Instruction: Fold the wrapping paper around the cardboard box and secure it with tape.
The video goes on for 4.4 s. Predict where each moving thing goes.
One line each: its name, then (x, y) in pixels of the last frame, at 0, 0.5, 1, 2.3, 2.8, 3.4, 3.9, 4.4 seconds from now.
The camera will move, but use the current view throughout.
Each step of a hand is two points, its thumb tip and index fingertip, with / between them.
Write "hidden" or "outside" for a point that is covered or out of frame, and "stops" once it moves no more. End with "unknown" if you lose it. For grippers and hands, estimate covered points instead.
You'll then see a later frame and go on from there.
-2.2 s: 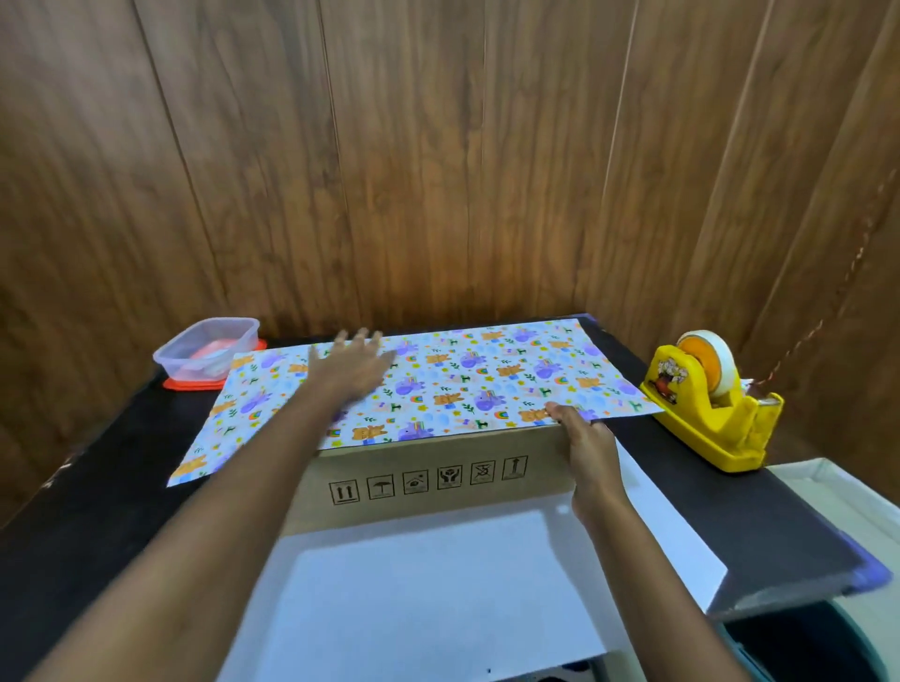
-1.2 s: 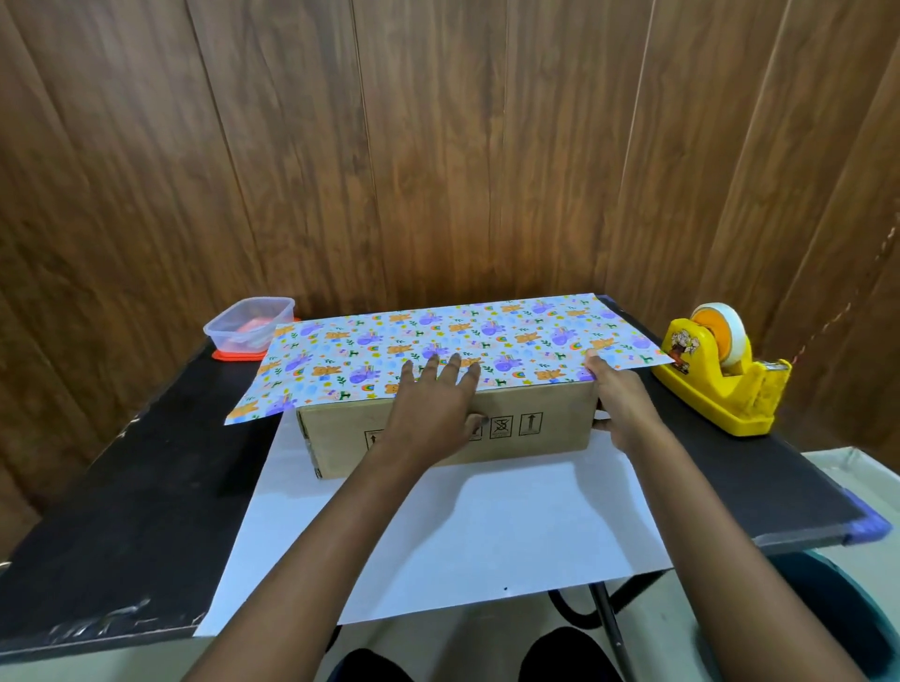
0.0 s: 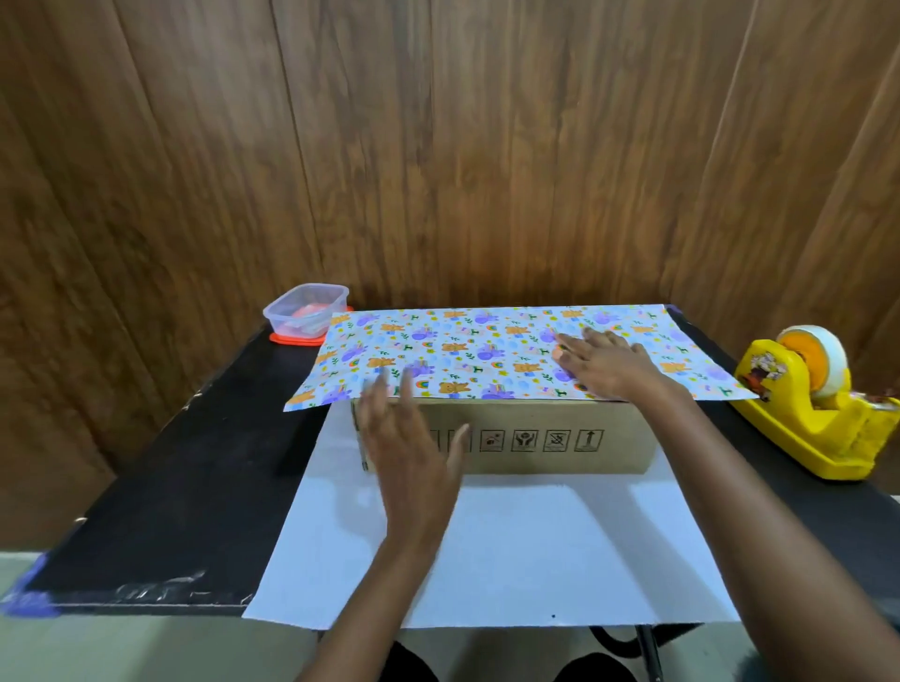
patterned wrapping paper: (503, 354) (500, 354) (498, 354) (506, 355) (497, 352) (497, 351) (492, 355) (483, 353)
left hand: (470, 417)/(407, 369) (444, 432)/(366, 415) (432, 428)/(356, 408) (423, 424)/(402, 382) (413, 443)/(403, 392) (550, 420)/(561, 362) (563, 426)/(580, 366) (562, 421)/(579, 362)
right hand: (561, 355)/(559, 330) (563, 360)/(558, 331) (557, 356)/(556, 332) (382, 313)/(381, 315) (473, 374)/(463, 350) (568, 360)/(544, 355) (719, 354)/(695, 346) (849, 381)/(865, 397)

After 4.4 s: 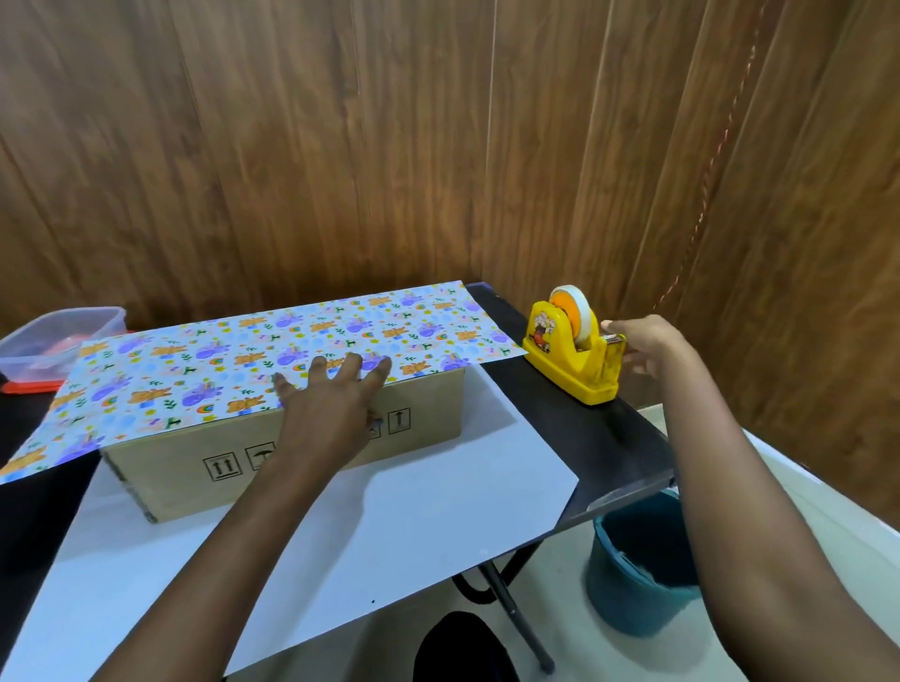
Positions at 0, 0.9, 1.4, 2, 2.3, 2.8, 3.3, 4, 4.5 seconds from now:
piece of clear tape: hidden hidden hidden (586, 355) (585, 357) (495, 366) (368, 379) (314, 384) (313, 390)
left hand: (378, 409)/(384, 348) (374, 409)/(383, 349) (377, 406)/(384, 346) (375, 413)/(382, 353) (375, 410)/(382, 350) (379, 408)/(388, 347) (359, 402)/(361, 345) (315, 397)/(327, 354) (321, 405)/(325, 351)
right hand: (596, 325)/(609, 336) (560, 334)/(576, 350) (584, 329)/(589, 331) (587, 351)/(580, 370) (586, 352)/(577, 369) (490, 358)/(489, 376) (368, 375)/(368, 395) (316, 385)/(308, 404) (314, 388)/(322, 418)

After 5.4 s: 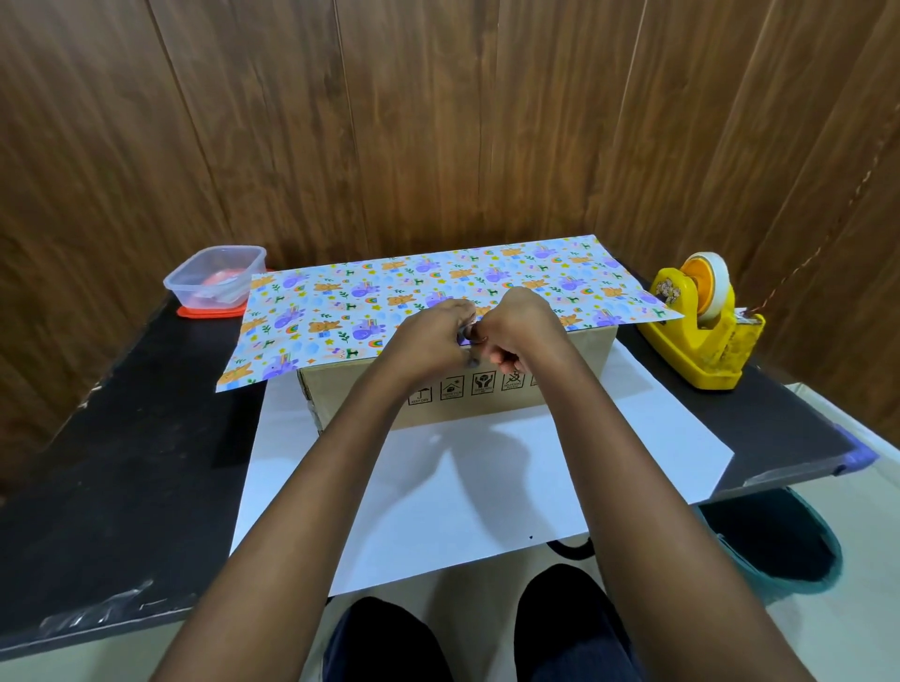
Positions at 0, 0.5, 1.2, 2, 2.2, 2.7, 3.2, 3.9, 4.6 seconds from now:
piece of clear tape: (468, 332) (473, 331) (464, 327) (477, 323) (470, 319) (475, 321) (470, 310) (468, 330) (467, 338)
left hand: (475, 358)/(471, 328) (472, 361)/(483, 321) (473, 356)/(474, 311) (468, 321)/(482, 317) (472, 304)/(473, 323) (470, 309)/(464, 321) (467, 301)/(460, 312) (448, 309)/(469, 299) (447, 312)/(470, 304)
right hand: (476, 331)/(485, 349) (476, 318)/(477, 332) (482, 334)/(474, 337) (486, 326)/(486, 334) (474, 325)/(476, 332) (488, 325)/(486, 331) (470, 312)/(471, 315) (480, 338)/(483, 343) (472, 334)/(485, 359)

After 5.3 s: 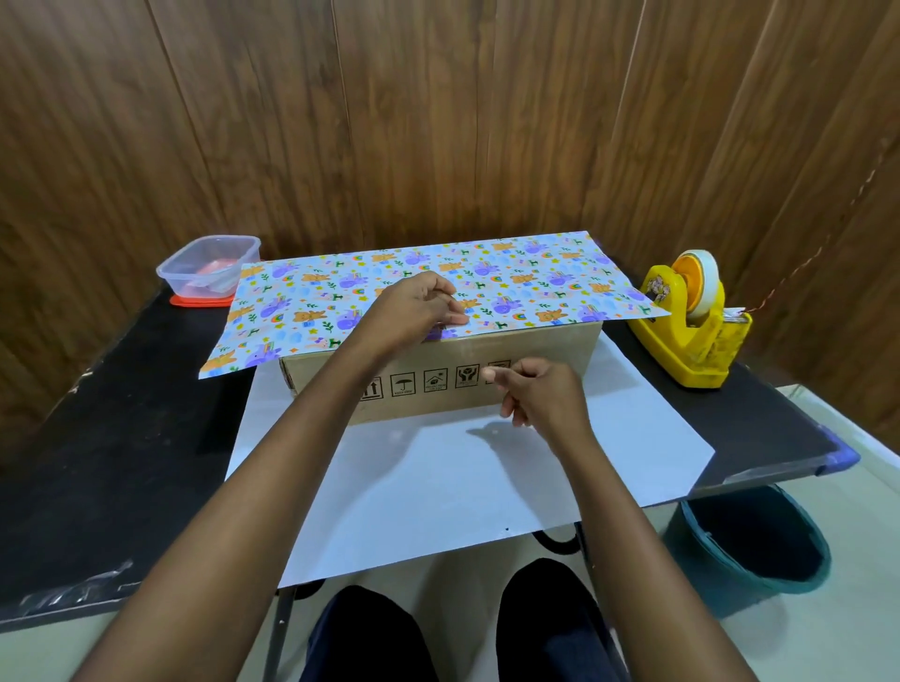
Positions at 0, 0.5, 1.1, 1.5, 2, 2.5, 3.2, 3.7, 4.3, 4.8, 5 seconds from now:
piece of clear tape: hidden hidden hidden (737, 323) (726, 331) (559, 316) (549, 320) (554, 322) hidden hidden hidden
left hand: (440, 303)/(459, 297) (535, 326)/(516, 304) (541, 319)/(538, 295) (543, 321)/(542, 294) (543, 323)/(550, 288) (544, 323)/(543, 290) (533, 323)/(518, 311) (538, 324)/(520, 306) (535, 326)/(525, 298) (537, 329)/(532, 292) (538, 327)/(533, 291)
right hand: (484, 370)/(505, 392) (737, 277)/(731, 291) (738, 294)/(736, 300) (731, 318)/(725, 335) (719, 327)/(711, 329) (562, 310)/(562, 322) (562, 308)/(555, 320) (549, 318)/(587, 344) (558, 343)/(567, 378) (732, 308)/(747, 313) (724, 292)/(738, 306)

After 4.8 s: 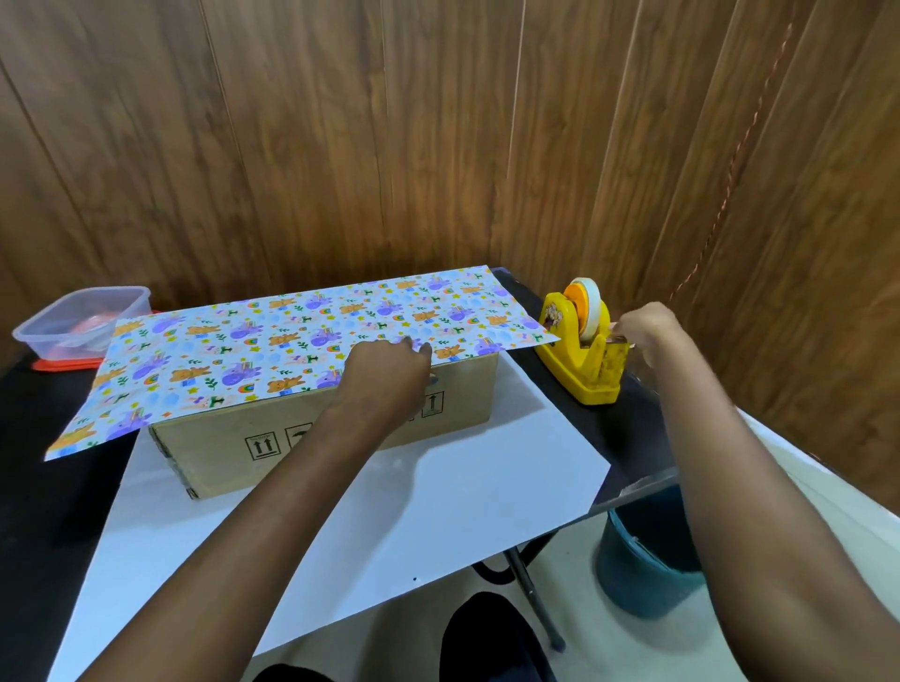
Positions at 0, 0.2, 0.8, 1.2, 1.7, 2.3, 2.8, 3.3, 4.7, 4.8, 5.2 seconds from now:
piece of clear tape: hidden hidden (612, 342) (615, 346) (605, 378) (381, 378) (243, 398) (244, 399) hidden hidden hidden
left hand: (434, 365)/(429, 328) (435, 364)/(430, 327) (436, 365)/(430, 327) (434, 364)/(430, 327) (436, 363)/(426, 329) (261, 411)/(275, 360) (216, 462)/(209, 408) (217, 456)/(207, 410) (270, 427)/(251, 386) (291, 427)/(280, 372) (292, 381)/(286, 386)
right hand: (612, 328)/(627, 332) (602, 315)/(618, 326) (612, 339)/(614, 354) (615, 339)/(605, 350) (604, 375)/(594, 380) (380, 381)/(375, 371) (260, 385)/(249, 398) (250, 386)/(289, 385) (332, 515)/(332, 462) (381, 605)/(356, 514) (390, 465)/(391, 471)

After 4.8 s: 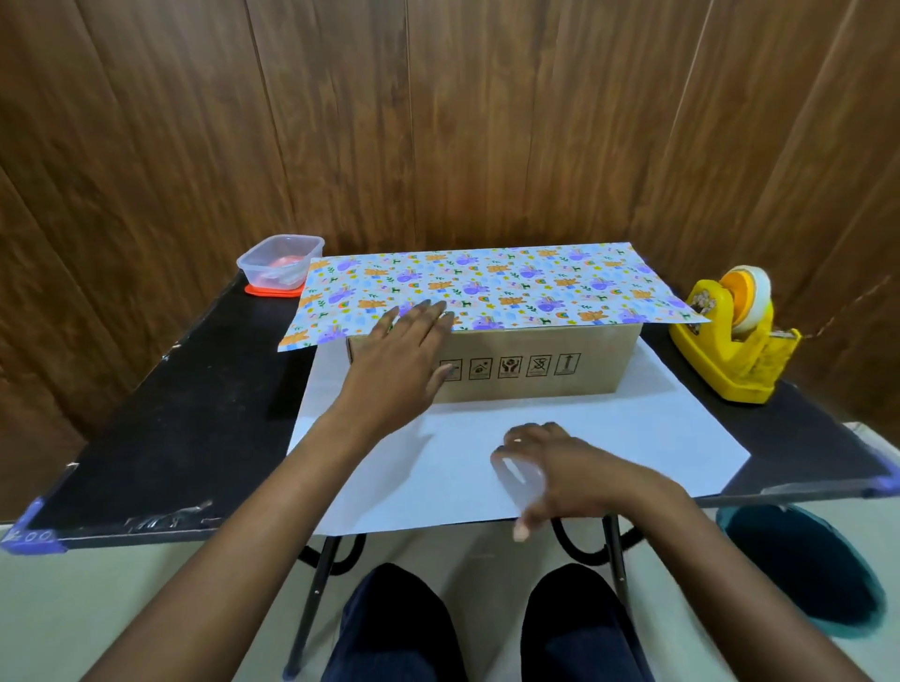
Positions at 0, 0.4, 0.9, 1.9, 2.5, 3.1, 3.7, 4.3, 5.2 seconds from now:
patterned wrapping paper: (481, 290) (486, 291) (483, 320) (485, 322) (483, 316) (455, 324) (461, 368) (452, 339) (451, 340)
left hand: (449, 361)/(445, 313) (458, 321)/(447, 327) (438, 319)/(428, 320) (424, 318)/(407, 317) (426, 306)/(418, 311) (422, 275)/(383, 277) (401, 326)/(404, 346) (419, 289)/(432, 291) (431, 280)/(410, 257)
right hand: (510, 526)/(489, 449) (536, 407)/(533, 415) (505, 310)/(513, 313) (696, 300)/(684, 299) (494, 316)/(484, 309) (518, 329)/(505, 306) (519, 306)/(529, 304) (444, 260)/(420, 265) (478, 269)/(500, 248)

